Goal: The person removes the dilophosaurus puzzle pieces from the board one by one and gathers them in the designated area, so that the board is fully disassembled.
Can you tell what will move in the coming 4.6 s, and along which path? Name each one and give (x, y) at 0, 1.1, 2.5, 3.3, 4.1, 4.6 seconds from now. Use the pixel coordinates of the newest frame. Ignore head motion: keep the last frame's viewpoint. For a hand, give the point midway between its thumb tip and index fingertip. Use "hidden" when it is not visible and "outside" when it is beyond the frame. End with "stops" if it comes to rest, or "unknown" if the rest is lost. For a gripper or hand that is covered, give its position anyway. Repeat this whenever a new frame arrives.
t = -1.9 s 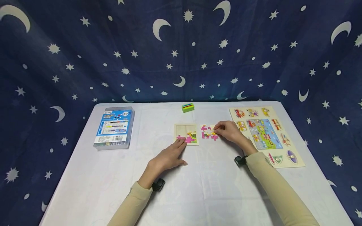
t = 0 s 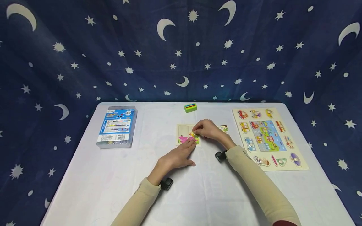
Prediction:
yellow and pink jigsaw piece: (194, 135) (194, 134) (214, 134) (225, 136) (225, 137) hidden
right hand: (195, 132) (196, 132) (219, 132) (229, 132) (230, 134) (218, 133)

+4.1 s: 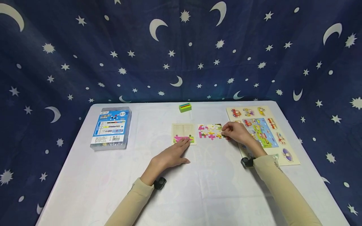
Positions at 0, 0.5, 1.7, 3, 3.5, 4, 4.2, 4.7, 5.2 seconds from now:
green and pink corner jigsaw piece: (192, 140) (192, 140) (191, 139) (191, 139) (200, 139) (211, 139) (216, 141) (224, 143) (224, 143)
right hand: (224, 132) (213, 131) (192, 137) (193, 137) (200, 135) (212, 135) (217, 136) (226, 139) (227, 140)

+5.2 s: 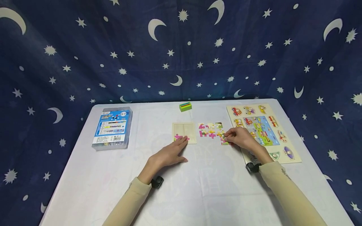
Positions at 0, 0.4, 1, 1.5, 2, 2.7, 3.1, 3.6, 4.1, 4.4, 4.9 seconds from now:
pink jigsaw piece with green edge: (186, 138) (186, 138) (186, 138) (186, 138) (185, 139) (184, 138) (185, 137) (195, 137) (208, 139) (212, 141) (212, 142)
left hand: (189, 151) (184, 149) (181, 149) stops
right hand: (227, 139) (221, 137) (201, 136) (190, 136) (188, 139) (188, 139) (189, 136) (199, 135) (212, 137) (216, 139) (216, 139)

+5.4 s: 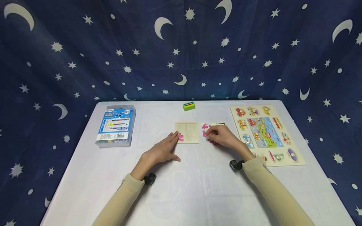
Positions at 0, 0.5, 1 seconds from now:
right hand: (208, 137) (192, 136) (182, 136)

